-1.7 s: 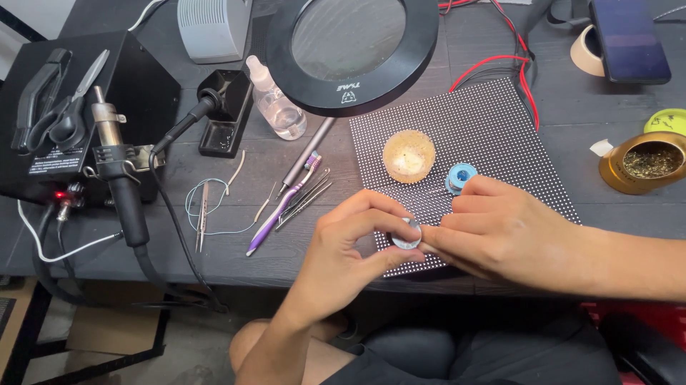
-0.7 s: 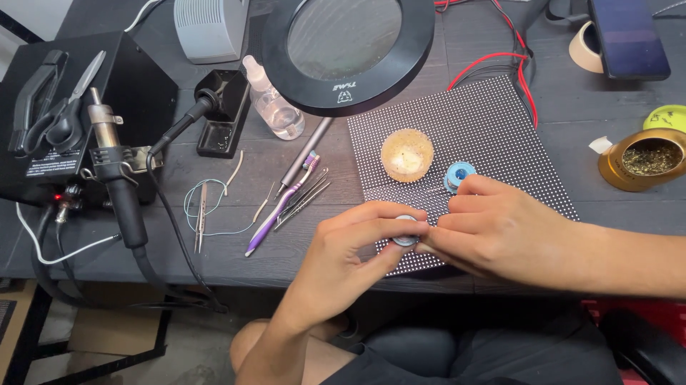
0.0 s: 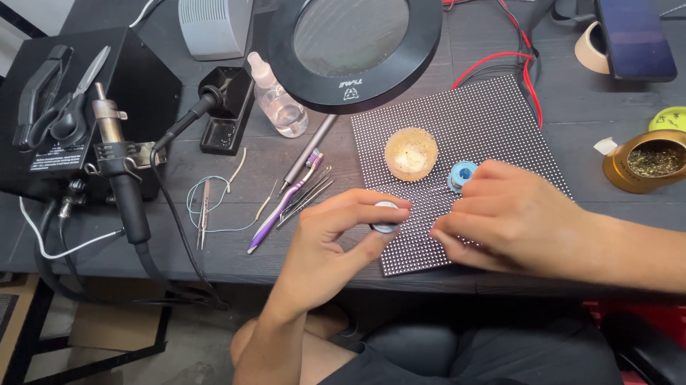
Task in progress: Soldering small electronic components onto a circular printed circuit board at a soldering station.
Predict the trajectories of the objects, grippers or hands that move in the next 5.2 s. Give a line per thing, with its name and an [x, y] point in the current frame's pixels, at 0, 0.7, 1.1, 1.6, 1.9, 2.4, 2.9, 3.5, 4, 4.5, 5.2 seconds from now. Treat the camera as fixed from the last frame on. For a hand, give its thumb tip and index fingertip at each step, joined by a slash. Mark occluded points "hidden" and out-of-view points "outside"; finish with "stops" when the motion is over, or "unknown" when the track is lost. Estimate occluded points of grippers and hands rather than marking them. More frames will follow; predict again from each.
small round white desoldering wick spool: [385, 217] [398, 226] [406, 229] [409, 229] [411, 228] [405, 220] [420, 257] [420, 265] [419, 264] [416, 262] [424, 257]
left hand: [391, 231]/[405, 220] [399, 238]/[416, 227] [397, 238]/[416, 234] [405, 239]/[420, 228] [406, 238]/[422, 230] [403, 231]/[416, 223] [411, 252]/[428, 256] [413, 256]/[412, 262] [401, 270]/[409, 254] [370, 259]/[373, 234] [352, 239]/[353, 214]
right hand: [434, 233]/[464, 235] [422, 248]/[419, 218] [431, 246]/[420, 234] [432, 243]/[427, 234] [430, 242]/[431, 236] [433, 252]/[451, 247] [443, 225]/[461, 220] [437, 233]/[446, 228] [430, 249]/[439, 238] [411, 264]/[411, 248] [444, 236]/[432, 219]

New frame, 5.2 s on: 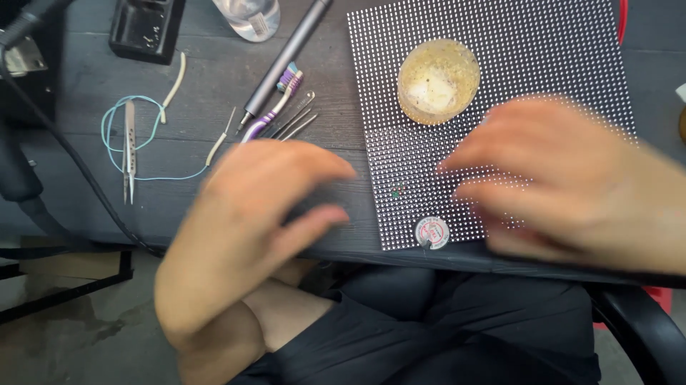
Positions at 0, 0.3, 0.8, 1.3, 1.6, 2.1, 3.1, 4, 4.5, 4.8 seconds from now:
blue solder wire spool: [509, 130] [509, 133] [542, 103] [564, 83] [520, 138] [580, 232] [499, 276] hidden hidden hidden
black-handled soldering iron: [32, 16] [32, 16] [32, 16] [32, 16] [32, 16] outside [282, 233] [270, 225] [283, 217] [293, 215]
left hand: [343, 212]/[346, 176] [256, 133]/[261, 141] [249, 310]/[245, 315] [160, 253]/[160, 267] [71, 173]/[103, 207] outside/[72, 9] [194, 243]/[238, 222] [205, 229]/[235, 216] [222, 229]/[205, 149] [232, 231]/[261, 214]
right hand: [478, 214]/[464, 188] [506, 166]/[499, 116] unknown

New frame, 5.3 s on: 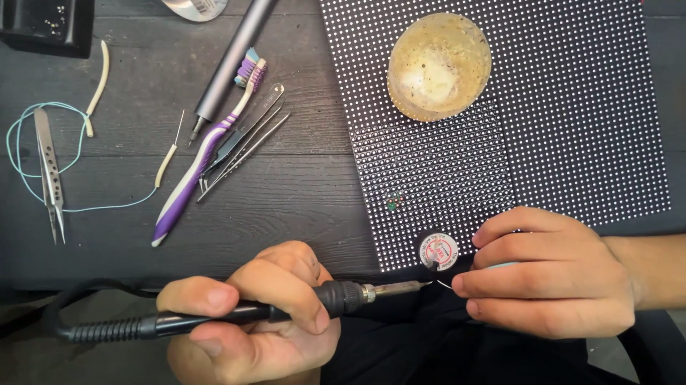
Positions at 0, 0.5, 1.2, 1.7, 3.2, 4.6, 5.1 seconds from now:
blue solder wire spool: [502, 268] [504, 270] [505, 270] [506, 270] [505, 269] hidden [515, 176]
black-handled soldering iron: [266, 310] [263, 308] [264, 310] [267, 309] [258, 307] [258, 311] [179, 374]
left hand: [193, 340]/[229, 300] [198, 345]/[229, 301] [196, 346]/[228, 302] [197, 347]/[235, 300] [195, 343]/[225, 300] [186, 344]/[221, 301] [167, 362]/[197, 309]
right hand: [478, 307]/[473, 304] [475, 303]/[472, 304] [476, 304]/[473, 305] [478, 304]/[475, 306] [474, 303]/[469, 306] [490, 300]/[468, 296] [476, 212]/[464, 170]

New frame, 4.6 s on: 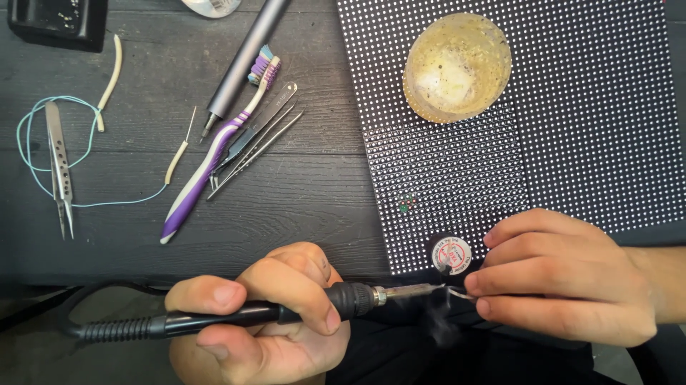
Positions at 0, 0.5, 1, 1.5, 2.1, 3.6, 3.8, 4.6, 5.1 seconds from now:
blue solder wire spool: hidden [526, 180] [508, 165] stops
black-handled soldering iron: [273, 311] [231, 338] [217, 363] [227, 375] [243, 365] [223, 333] [225, 322] [242, 303] [239, 303]
black curved tweezers: [256, 153] [256, 153] [256, 153] [236, 162] [259, 139] [567, 341] [558, 345] [535, 334] [532, 337]
silver perforated curved tweezers: [260, 125] [260, 125] [260, 125] [258, 139] [255, 155] [265, 157] stops
purple and white toothbrush: [218, 147] [218, 147] [218, 147] [218, 147] [212, 131] [208, 135] stops
left hand: [200, 343]/[236, 300] [182, 361]/[212, 308] [178, 375]/[214, 319] [163, 377]/[219, 320] [177, 369]/[225, 314] [169, 354]/[203, 302] [178, 333]/[202, 292] [203, 313]/[217, 276] [183, 325]/[215, 284]
right hand: [503, 305]/[481, 301] [490, 215]/[481, 173] [454, 299]/[389, 270] [207, 179]/[216, 177] [227, 173]/[235, 160] [518, 325]/[501, 324] [497, 323]/[497, 320] [477, 302]/[472, 301] [476, 305]/[471, 302]

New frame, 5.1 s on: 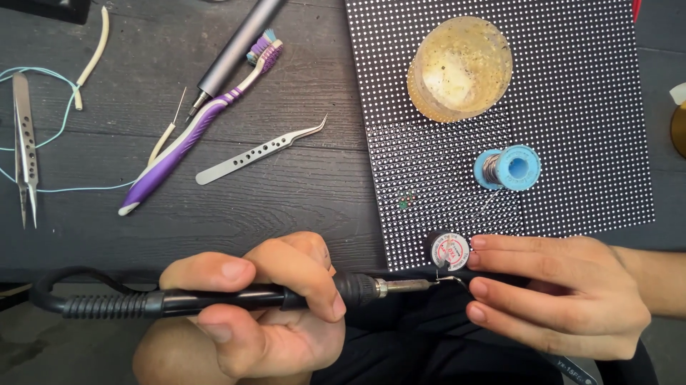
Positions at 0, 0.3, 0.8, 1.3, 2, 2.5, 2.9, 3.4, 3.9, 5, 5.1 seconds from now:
black-handled soldering iron: [264, 297] [268, 295] [284, 287] [293, 283] [296, 282] stops
left hand: [205, 320]/[235, 276] [217, 318]/[240, 274] [215, 317]/[244, 266] [231, 305]/[252, 259] [237, 305]/[255, 253] [227, 308]/[255, 262] [228, 311]/[254, 258] [231, 312]/[250, 259] [232, 310]/[255, 262] [237, 307]/[254, 258] [235, 304]/[256, 259]
right hand: [483, 303]/[478, 301] [483, 301]/[477, 301] [486, 303]/[484, 293] [492, 313]/[485, 285] [512, 310]/[488, 284] [503, 312]/[487, 286] [503, 312]/[488, 284] [507, 314]/[490, 285] [499, 313]/[487, 283] [508, 312]/[487, 280] [509, 313]/[489, 278]

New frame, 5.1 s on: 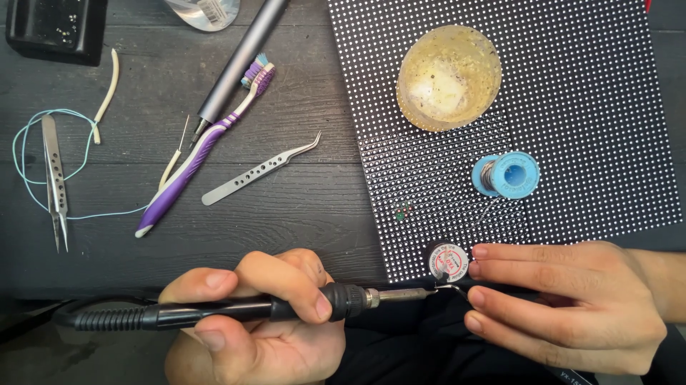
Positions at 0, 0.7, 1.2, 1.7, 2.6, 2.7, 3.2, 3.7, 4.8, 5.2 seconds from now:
black-handled soldering iron: [263, 307] [262, 307] [262, 308] [264, 307] [263, 309] [263, 309] [264, 309] [265, 308] [263, 348] [243, 370]
black curved tweezers: [523, 337] [523, 336] [524, 335] [523, 335] [523, 335] [523, 335] [523, 335] [523, 334] [589, 373] [634, 172]
left hand: [197, 330]/[221, 285] [195, 332]/[222, 285] [194, 335]/[220, 284] [202, 331]/[223, 282] [201, 334]/[222, 285] [199, 334]/[226, 282] [197, 336]/[225, 283] [201, 332]/[224, 281] [172, 367]/[210, 306] [147, 382]/[186, 328]
right hand: [513, 321]/[489, 285] [517, 320]/[489, 281] [516, 320]/[491, 282] [514, 321]/[489, 283] [515, 321]/[491, 284] [517, 321]/[490, 285] [513, 318]/[488, 289] [515, 320]/[489, 286] outside/[542, 354] [611, 203]/[617, 164]

